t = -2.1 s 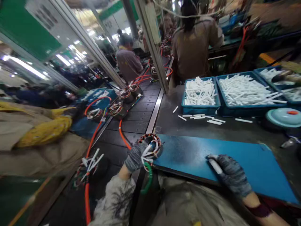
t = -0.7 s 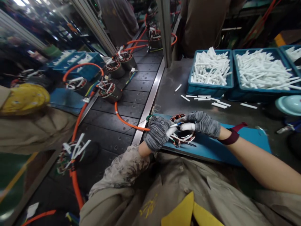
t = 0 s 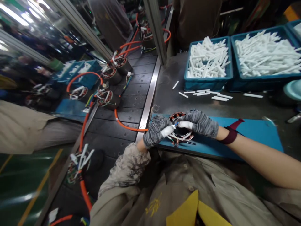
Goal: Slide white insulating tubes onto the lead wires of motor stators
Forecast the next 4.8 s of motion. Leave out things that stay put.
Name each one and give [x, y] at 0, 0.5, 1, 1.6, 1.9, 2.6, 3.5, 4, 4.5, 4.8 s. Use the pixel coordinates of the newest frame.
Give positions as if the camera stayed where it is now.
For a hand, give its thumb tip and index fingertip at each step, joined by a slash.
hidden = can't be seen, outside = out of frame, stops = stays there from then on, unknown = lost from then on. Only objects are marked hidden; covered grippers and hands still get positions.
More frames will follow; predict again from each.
copper-wound stator with orange cable: [180, 127] [180, 127] [183, 127] [176, 124] [175, 124] [175, 126] [174, 125] [174, 124] [175, 123] [175, 122]
white insulating tube: hidden hidden hidden hidden [216, 98] [207, 128] [191, 129] [190, 128] [197, 123] [196, 122]
white insulating tube: [220, 99] [220, 99] [220, 99] [220, 99] [220, 99] [220, 99] [220, 99] [220, 99] [214, 103] [210, 133]
left hand: [172, 127]/[172, 130] [171, 126]/[175, 127] [191, 127]/[181, 124] [170, 136]/[169, 125] [181, 137]/[177, 126] [174, 137]/[175, 131] [176, 138]/[181, 128] [175, 138]/[180, 128] [178, 134]/[184, 128] [179, 134]/[185, 127]
right hand: [178, 124]/[173, 125] [178, 126]/[174, 127] [192, 125]/[187, 124] [188, 132]/[190, 126] [212, 101]/[214, 98] [207, 129]/[204, 125] [192, 124]/[200, 140] [193, 118]/[201, 138] [211, 106]/[212, 105] [205, 135]/[204, 132]

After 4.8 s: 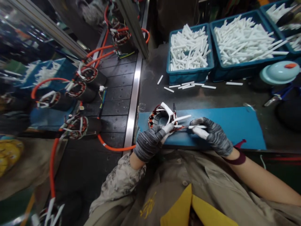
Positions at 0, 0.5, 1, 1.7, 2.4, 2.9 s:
white insulating tube: [183, 117] [184, 118] [183, 118] [184, 119] [180, 121] [178, 122]
white insulating tube: [198, 127] [192, 128] [187, 127] [208, 123] [201, 126] [183, 132]
left hand: [168, 131]/[173, 124] [168, 132]/[171, 122] [170, 131]/[172, 123] [177, 130]/[175, 123] [165, 123]/[163, 125] [173, 132]/[172, 128]
right hand: [193, 129]/[192, 126] [190, 129]/[185, 126] [183, 128]/[186, 137] [202, 126]/[200, 121] [194, 129]/[190, 123] [181, 128]/[172, 124]

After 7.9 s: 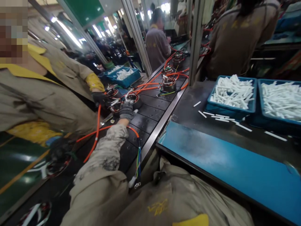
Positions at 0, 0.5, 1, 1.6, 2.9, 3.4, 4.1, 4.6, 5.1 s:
copper-wound stator with orange cable: hidden hidden [171, 123] [184, 130] [185, 127] [186, 126] stops
white insulating tube: [243, 127] [243, 127] [243, 127] [240, 129] [234, 145] [215, 126] [197, 124] [196, 124] [203, 123]

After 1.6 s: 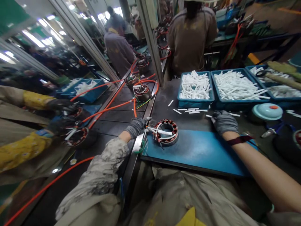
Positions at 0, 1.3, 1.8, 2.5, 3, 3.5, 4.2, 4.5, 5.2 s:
white insulating tube: [210, 117] [208, 134] [189, 122] [174, 124] [173, 125] [179, 121] stops
white insulating tube: [177, 111] [177, 111] [177, 111] [177, 111] [177, 111] [178, 112] [189, 132] [186, 131] hidden
left hand: [147, 130]/[149, 119] [173, 139]/[166, 131] [165, 142]/[165, 135] [163, 135]/[164, 129] [166, 135]/[166, 127] [167, 136]/[166, 129] [169, 137]/[166, 129] [170, 137]/[167, 130] [167, 139]/[167, 131]
right hand: [212, 119]/[213, 118] [208, 136]/[206, 134] [187, 124]/[186, 121] [175, 124]/[173, 123] [174, 120]/[174, 125] [179, 114]/[178, 114] [191, 133]/[189, 131] [187, 132]/[183, 129] unknown

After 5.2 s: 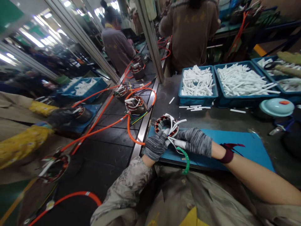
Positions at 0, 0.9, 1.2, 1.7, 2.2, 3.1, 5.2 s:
copper-wound stator with orange cable: [166, 127] [167, 128] [166, 128] [139, 131] [65, 217] stops
copper-wound stator with orange cable: [136, 105] [136, 105] [136, 105] [136, 105] [136, 105] [138, 128] [162, 138]
white insulating tube: [182, 121] [181, 121] [182, 121] [139, 119] hidden hidden hidden
left hand: [168, 138]/[169, 130] [172, 141]/[170, 130] [174, 140]/[171, 130] [143, 137]/[137, 135] [98, 144]/[90, 136] [140, 138]/[138, 131] unknown

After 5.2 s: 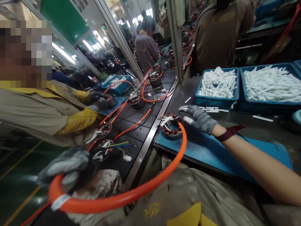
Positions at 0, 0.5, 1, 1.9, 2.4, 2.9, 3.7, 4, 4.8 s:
copper-wound stator with orange cable: [172, 126] [175, 130] [182, 133] [190, 135] [191, 133] [190, 134] [190, 137] stops
right hand: [183, 118]/[178, 112] [177, 138]/[174, 123] [195, 134]/[190, 124] [204, 149]/[198, 153] unknown

